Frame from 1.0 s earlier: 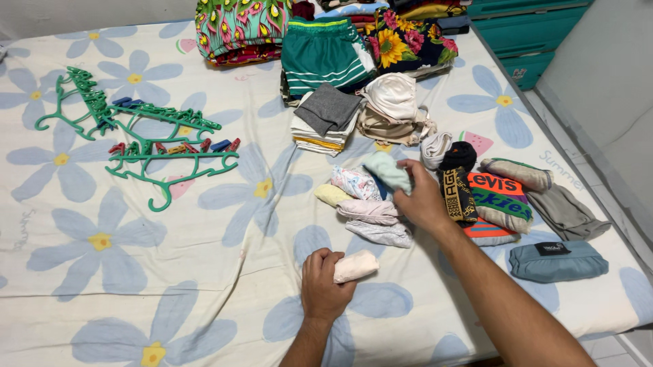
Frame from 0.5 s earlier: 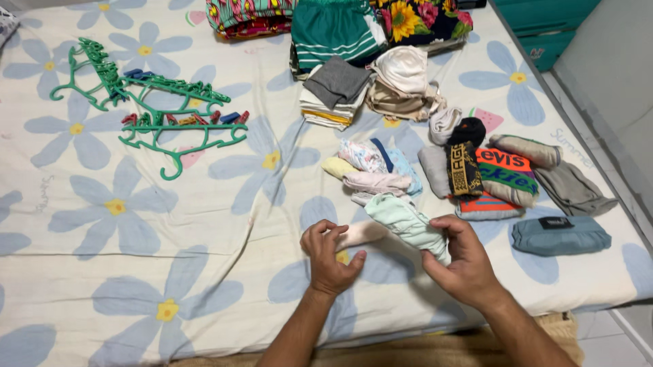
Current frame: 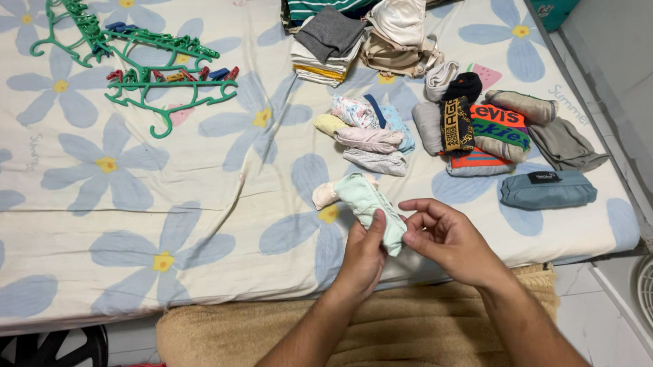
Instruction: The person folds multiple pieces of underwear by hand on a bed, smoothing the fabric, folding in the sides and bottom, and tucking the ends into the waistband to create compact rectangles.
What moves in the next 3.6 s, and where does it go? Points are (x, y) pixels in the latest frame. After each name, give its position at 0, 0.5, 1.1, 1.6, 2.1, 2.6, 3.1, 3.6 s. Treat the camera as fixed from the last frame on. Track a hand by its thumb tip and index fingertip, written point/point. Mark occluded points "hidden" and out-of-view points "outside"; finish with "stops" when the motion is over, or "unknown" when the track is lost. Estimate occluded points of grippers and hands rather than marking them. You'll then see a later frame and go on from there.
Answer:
mint green underwear: (371, 210) (363, 222) (366, 225) (364, 229) (358, 237) (362, 237) stops
left hand: (373, 211)/(389, 206) (392, 230)/(391, 220) (384, 230)/(394, 222) (377, 226)/(385, 224) (369, 237)/(380, 231) (388, 243)/(388, 232) (382, 257)/(389, 232) (374, 252)/(379, 226)
right hand: (408, 234)/(405, 206) (406, 244)/(405, 224) (402, 243)/(400, 239) (403, 241)/(399, 247) (402, 243)/(400, 249) (393, 249)/(394, 241) (389, 264)/(387, 249) (393, 258)/(391, 256)

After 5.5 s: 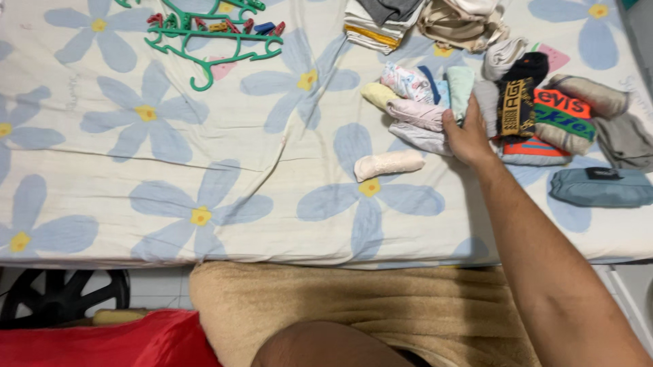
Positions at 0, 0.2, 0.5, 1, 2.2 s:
rolled pale peach underwear: (389, 165) (389, 165) (389, 165) (397, 167) (393, 144)
right hand: (446, 115)/(472, 91) (446, 116)/(470, 93) (445, 117)/(468, 95) (452, 123)/(461, 101) (420, 221)/(434, 183)

